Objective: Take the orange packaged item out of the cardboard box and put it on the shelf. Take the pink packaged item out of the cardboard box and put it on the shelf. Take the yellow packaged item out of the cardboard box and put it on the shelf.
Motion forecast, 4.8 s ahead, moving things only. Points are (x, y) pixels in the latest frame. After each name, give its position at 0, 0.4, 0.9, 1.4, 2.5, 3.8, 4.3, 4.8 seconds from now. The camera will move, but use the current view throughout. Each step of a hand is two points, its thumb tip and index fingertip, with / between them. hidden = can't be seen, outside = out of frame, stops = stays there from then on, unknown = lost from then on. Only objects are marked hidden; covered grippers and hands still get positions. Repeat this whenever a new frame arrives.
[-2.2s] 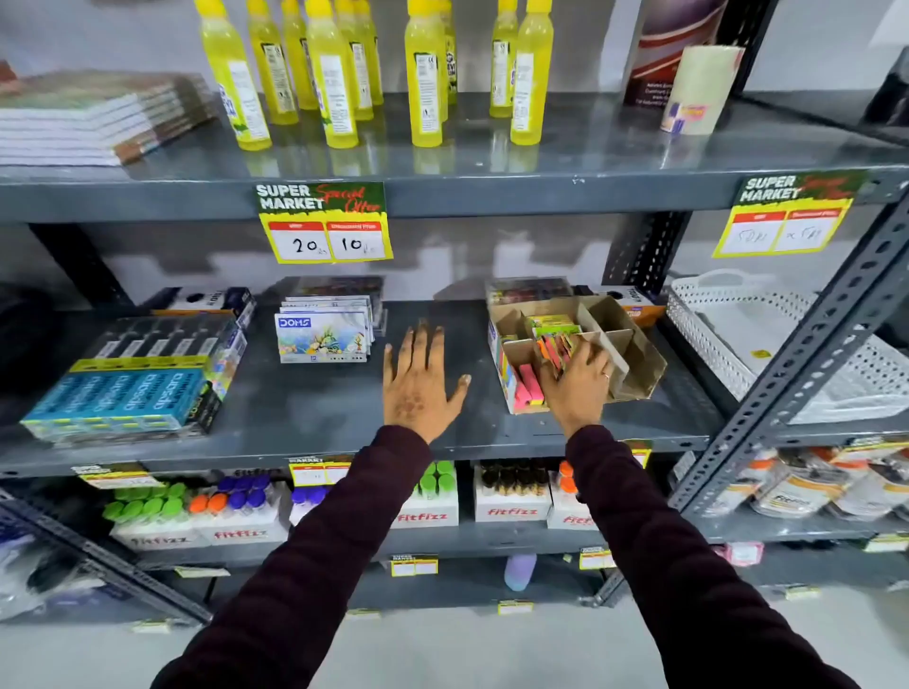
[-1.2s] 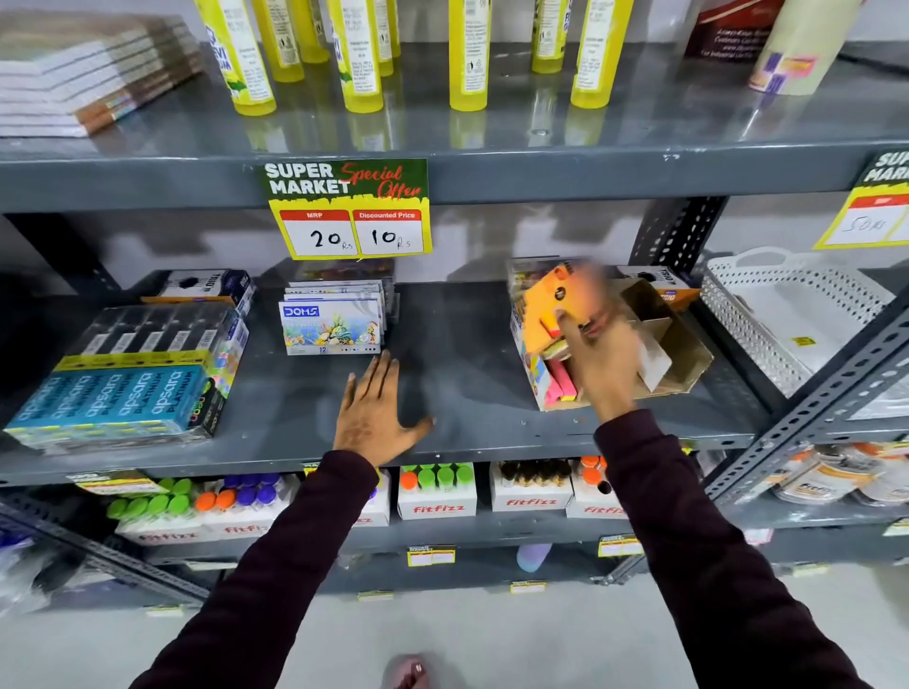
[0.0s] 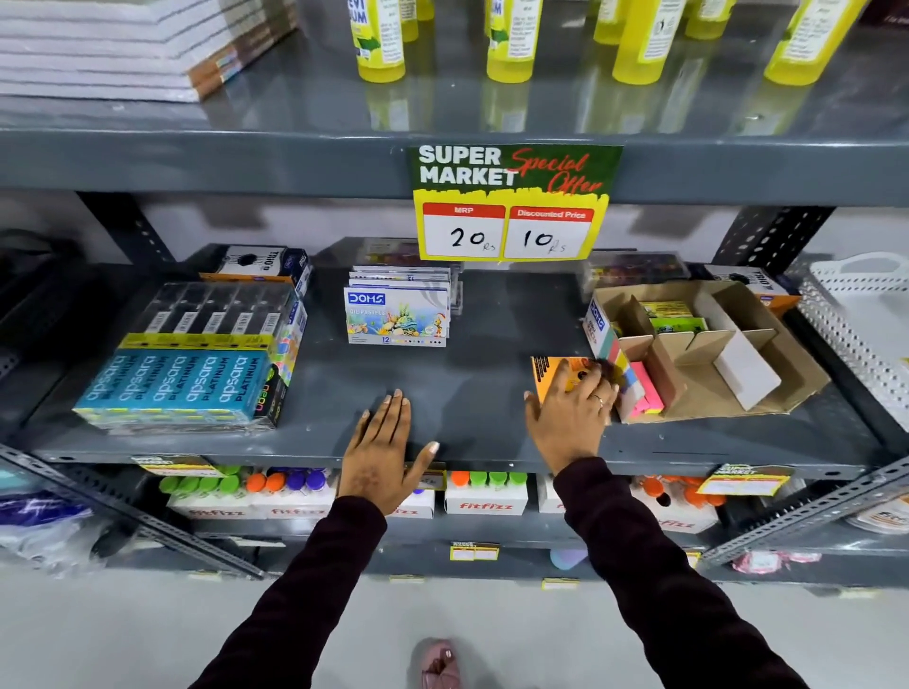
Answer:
orange sticky note pack: (557, 375) (518, 365) (504, 333) (510, 339) stops
pink sticky note pack: hidden (582, 388) (582, 388) (559, 370) (451, 374) (452, 377) (452, 377) hidden
yellow sticky note pack: hidden hidden hidden hidden (571, 392) (498, 404) stops
pink sticky note pack: hidden hidden hidden hidden hidden (576, 386) (547, 364) (445, 371)
left hand: (431, 441)/(401, 411) (455, 438)/(409, 402) (458, 437)/(414, 386) (455, 435)/(413, 401) (425, 492)/(407, 414) stops
right hand: (532, 408)/(571, 380) (502, 397)/(533, 367) (487, 342)/(521, 326) (540, 393)/(571, 375) (429, 419)/(466, 403) (489, 425)/(535, 417) (521, 397)/(553, 374) (433, 408)/(459, 383)

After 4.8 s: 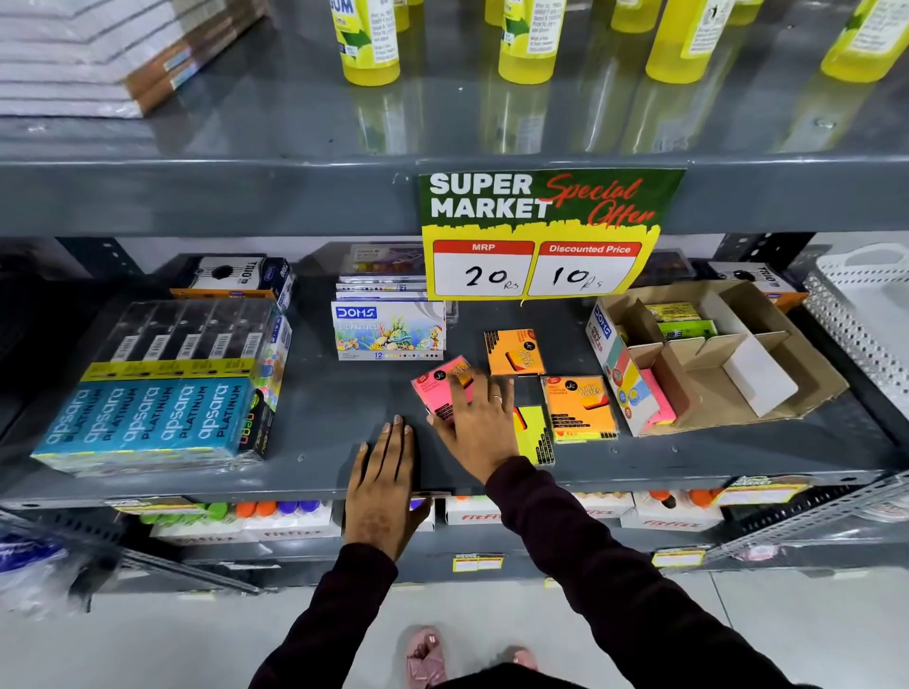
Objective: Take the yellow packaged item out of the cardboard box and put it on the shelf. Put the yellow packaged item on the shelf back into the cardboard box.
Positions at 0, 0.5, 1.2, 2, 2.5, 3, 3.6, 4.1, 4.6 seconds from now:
orange sticky note pack: (578, 406) (570, 394) (504, 345) (517, 353) stops
yellow sticky note pack: hidden hidden (584, 411) (566, 406) (504, 428) (508, 432) (730, 360) (704, 386) (711, 398)
right hand: (434, 429)/(460, 400) (549, 412)/(598, 385) (486, 367)/(537, 330) (547, 419)/(597, 393) (483, 439)/(549, 383) (486, 464)/(549, 401) (696, 385)/(753, 366) (683, 398)/(692, 381) (700, 424)/(698, 387)

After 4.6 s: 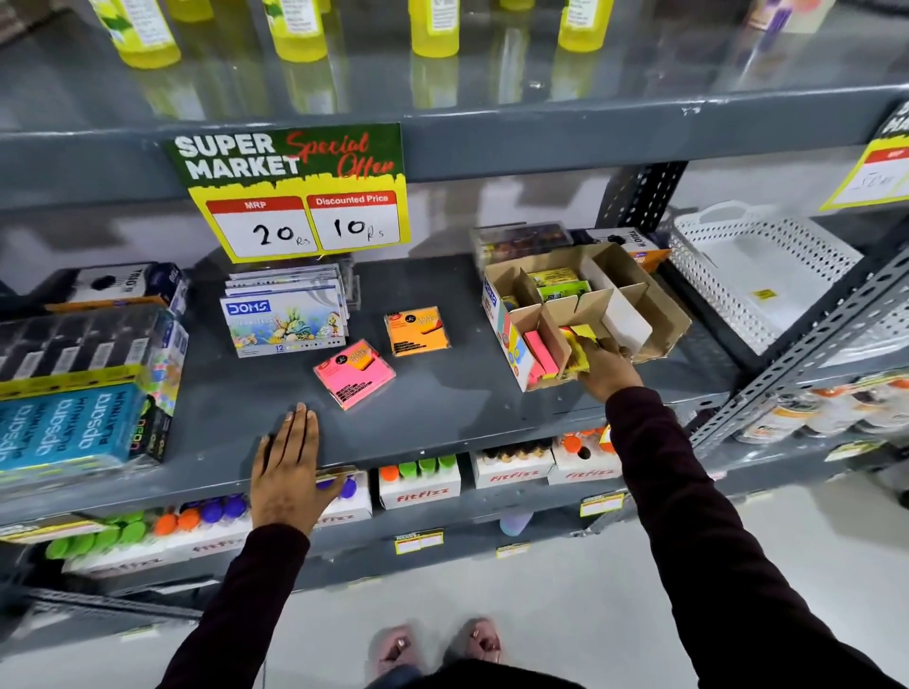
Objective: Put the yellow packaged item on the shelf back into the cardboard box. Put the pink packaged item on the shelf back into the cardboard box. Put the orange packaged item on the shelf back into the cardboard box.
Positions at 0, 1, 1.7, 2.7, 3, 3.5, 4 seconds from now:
pink sticky note pack: (354, 374) (366, 364) (582, 328) (579, 340) (579, 340) hidden hidden
orange sticky note pack: (416, 331) (416, 331) (416, 331) (408, 327) (435, 320) (591, 313) (577, 325)
yellow sticky note pack: (578, 347) (561, 355) (561, 355) hidden hidden hidden hidden
left hand: (348, 486)/(309, 423) (345, 499)/(311, 422) (343, 493)/(310, 421) (342, 500)/(312, 426) (344, 495)/(311, 425) (343, 502)/(312, 426) (345, 517)/(310, 428)
right hand: (580, 374)/(579, 341) (353, 397)/(400, 331) (563, 335)/(596, 331) (383, 356)/(436, 313) (417, 348)/(475, 300) (571, 329)/(602, 315) (578, 342)/(594, 325)

